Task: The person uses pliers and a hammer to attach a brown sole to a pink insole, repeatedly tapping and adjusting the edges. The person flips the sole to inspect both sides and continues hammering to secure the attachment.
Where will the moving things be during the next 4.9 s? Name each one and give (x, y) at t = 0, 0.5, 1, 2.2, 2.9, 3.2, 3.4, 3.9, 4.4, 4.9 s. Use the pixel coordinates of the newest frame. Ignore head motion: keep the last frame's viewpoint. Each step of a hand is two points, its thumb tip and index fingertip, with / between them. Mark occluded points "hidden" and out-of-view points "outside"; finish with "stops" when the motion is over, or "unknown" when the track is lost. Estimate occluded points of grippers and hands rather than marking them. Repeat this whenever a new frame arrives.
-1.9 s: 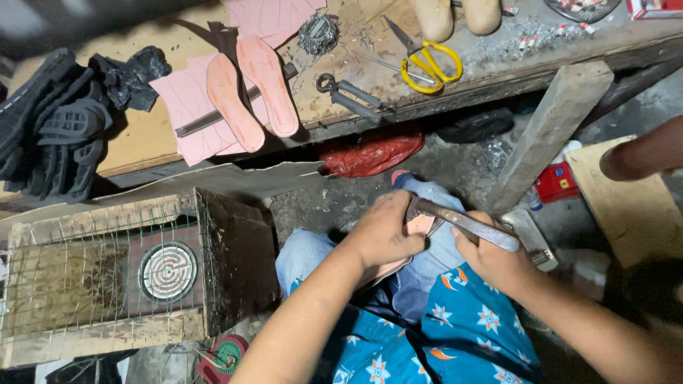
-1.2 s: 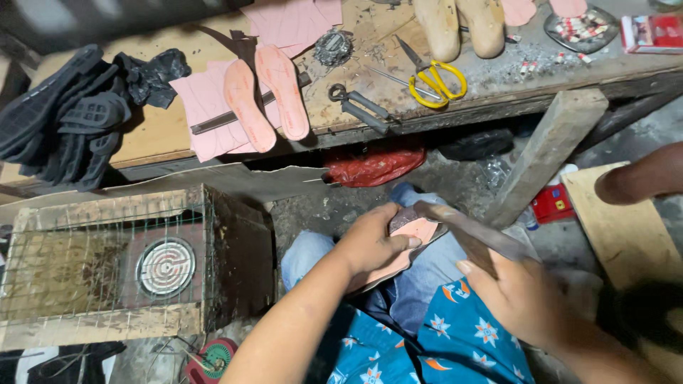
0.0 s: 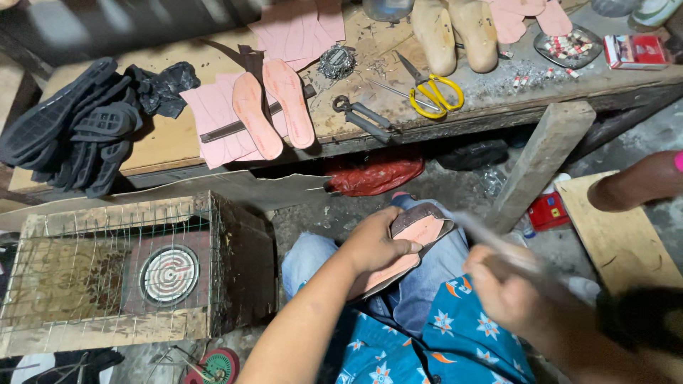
brown shoe on a last with pink insole: (401, 254) (403, 250) (379, 238) (294, 242) (294, 244) (285, 244) (282, 243) (297, 238) (286, 236) (299, 245)
hammer with wooden handle: (499, 254) (468, 233) (468, 159) (415, 108) stops
pincer pliers with gray handles: (363, 116) (363, 116) (363, 116) (363, 84) (364, 267) (338, 282) (330, 241) (313, 208) (332, 268) (344, 290)
left hand: (417, 248)/(408, 222) (417, 252)/(407, 221) (388, 226)/(375, 184) (272, 216)/(256, 201) (283, 225)/(274, 209) (299, 238)/(289, 220) (295, 232)/(283, 217) (289, 218)/(277, 205) (296, 230)/(289, 215) (304, 250)/(293, 221)
right hand: (470, 257)/(470, 257) (457, 258)/(467, 253) (469, 187)/(478, 159) (388, 103)/(388, 103) (364, 268)/(340, 239) (336, 286)/(319, 280) (322, 256)/(324, 231) (313, 217)/(317, 203) (332, 264)/(318, 270) (335, 290)/(330, 285)

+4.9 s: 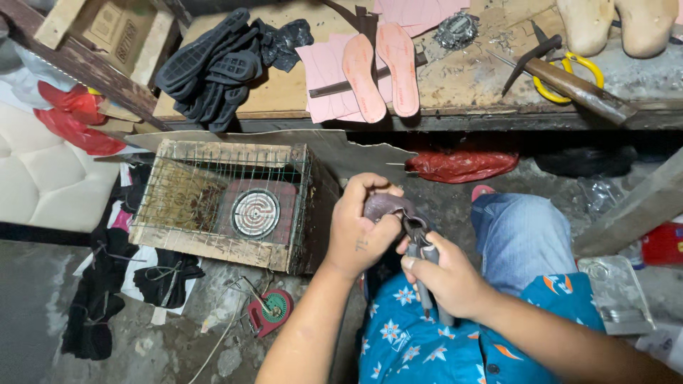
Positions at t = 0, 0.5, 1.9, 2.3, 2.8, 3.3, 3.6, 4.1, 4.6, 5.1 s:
brown shoe on a last with pink insole: (386, 209) (390, 192) (396, 197) (403, 204) (403, 195) (402, 194) (409, 210) (408, 204) (398, 207) (400, 215)
pincer pliers with gray handles: (424, 261) (425, 228) (404, 185) (417, 223) (420, 204) (413, 204) (424, 233) (422, 216) (406, 209) (413, 220)
left hand: (389, 215)/(384, 185) (388, 199)/(382, 165) (381, 184)/(379, 165) (393, 199)/(396, 187) (396, 197)/(396, 180) (395, 190)/(393, 175) (402, 202)/(403, 181) (401, 207)/(398, 191) (387, 193)/(388, 179) (391, 202)/(389, 191)
right hand: (408, 261)/(404, 256) (423, 245)/(413, 241) (425, 206)/(429, 193) (432, 243)/(433, 227) (441, 217)/(444, 207) (423, 218)/(427, 202) (433, 256)/(432, 235) (442, 233)/(444, 214) (417, 247)/(426, 221) (420, 242)/(422, 220)

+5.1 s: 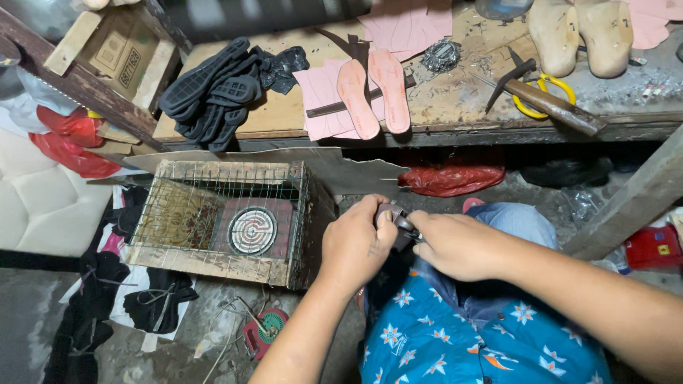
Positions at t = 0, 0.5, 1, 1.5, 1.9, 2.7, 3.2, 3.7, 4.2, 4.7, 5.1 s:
brown shoe on a last with pink insole: (397, 226) (394, 220) (395, 220) (393, 225) (391, 224) (399, 223) (399, 223) (412, 230) (389, 227) (386, 229) (379, 234)
pincer pliers with gray handles: (410, 228) (403, 223) (412, 229) (403, 230) (414, 264) (423, 263) (423, 245) (428, 244) (407, 238) (399, 242) (402, 245)
left hand: (388, 213)/(385, 203) (384, 208)/(385, 195) (392, 212)/(386, 204) (386, 210)/(385, 195) (375, 204)/(374, 198) (387, 218)/(385, 207) (394, 221)/(388, 209) (408, 233)/(402, 222) (384, 225)/(381, 213) (387, 227)/(381, 218) (377, 232)/(377, 222)
right hand: (416, 252)/(417, 231) (412, 255)/(419, 237) (420, 249)/(420, 231) (413, 261)/(416, 242) (403, 265)/(383, 261) (419, 265)/(398, 261) (428, 264)/(415, 260) (445, 268)/(445, 251) (416, 256)/(411, 238) (412, 266)/(417, 252) (404, 267)/(411, 261)

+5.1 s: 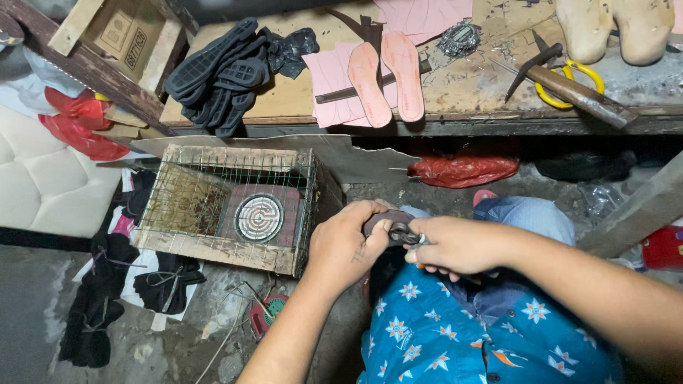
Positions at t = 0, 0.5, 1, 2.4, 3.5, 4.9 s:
brown shoe on a last with pink insole: (388, 226) (422, 216) (439, 226) (446, 230) (444, 224) (446, 223)
pincer pliers with gray handles: (411, 238) (413, 231) (424, 253) (434, 267) (430, 254) (432, 255)
left hand: (386, 224)/(386, 214) (389, 216)/(394, 206) (406, 228)/(406, 224) (411, 255)/(409, 234) (406, 243)/(403, 229) (412, 248)/(403, 236)
right hand: (412, 260)/(419, 254) (424, 258)/(435, 244) (429, 273)/(428, 266) (448, 283)/(453, 270) (437, 272)/(442, 255) (433, 277)/(435, 254)

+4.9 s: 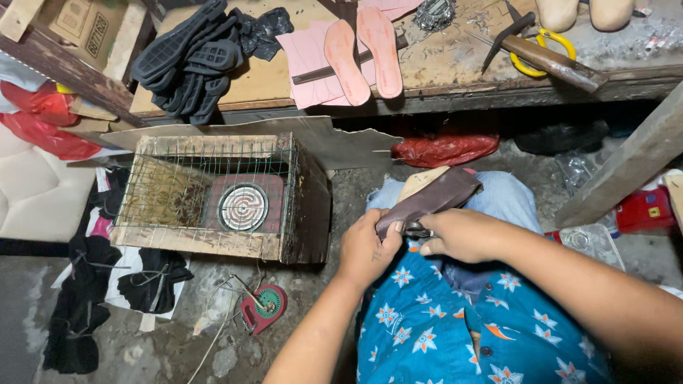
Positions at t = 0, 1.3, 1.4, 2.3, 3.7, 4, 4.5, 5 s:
brown shoe on a last with pink insole: (430, 198) (437, 234) (440, 229) (462, 235) (437, 221) (437, 221) (442, 223) (443, 222)
hammer with wooden handle: (539, 57) (539, 57) (539, 57) (591, 92) (532, 236) (535, 232) outside (562, 224)
pincer pliers with gray handles: (418, 231) (442, 72) (434, 70) (443, 78) stops
left hand: (398, 226)/(389, 214) (429, 210)/(412, 193) (436, 195)/(422, 174) (509, 193)/(491, 178) (449, 220)/(453, 197) (450, 222)/(454, 200) (455, 222)/(460, 203) (458, 222)/(453, 200)
right hand: (420, 253)/(421, 230) (437, 97)/(451, 62) (424, 93)/(435, 61) (580, 130)/(577, 116) (529, 267)/(533, 252) (535, 261)/(544, 248) (625, 236)/(607, 233) (546, 259)/(565, 263)

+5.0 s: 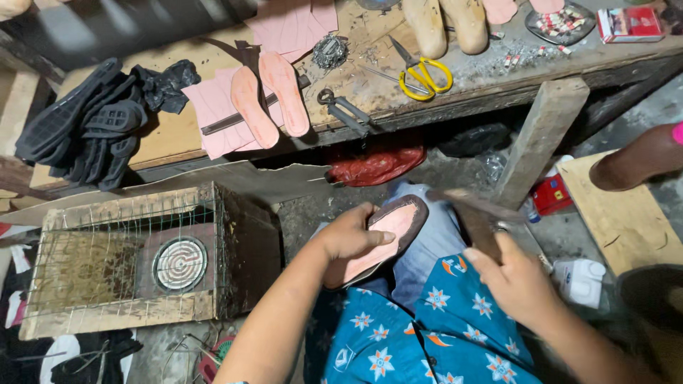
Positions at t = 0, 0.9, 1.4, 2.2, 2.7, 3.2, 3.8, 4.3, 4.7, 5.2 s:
brown shoe on a last with pink insole: (379, 241) (319, 242) (359, 223) (378, 222) (375, 221) (324, 214) (321, 223) (351, 242) (317, 200) (322, 206)
hammer with wooden handle: (478, 224) (388, 202) (421, 192) (450, 204) (436, 209) (425, 83) stops
left hand: (391, 239)/(386, 218) (324, 248)/(297, 220) (367, 235)/(345, 199) (409, 223)/(402, 192) (408, 224)/(399, 196) (318, 205)/(306, 176) (290, 214)/(294, 180) (316, 214)/(347, 217) (297, 206)/(309, 186) (303, 215)/(310, 197)
right hand: (474, 258)/(491, 258) (400, 228)/(393, 182) (450, 231)/(443, 184) (463, 239)/(458, 194) (453, 240)/(444, 200) (446, 106)/(437, 80) (390, 178)/(382, 165) (390, 210)/(369, 190) (364, 205)/(353, 199) (358, 228)/(351, 232)

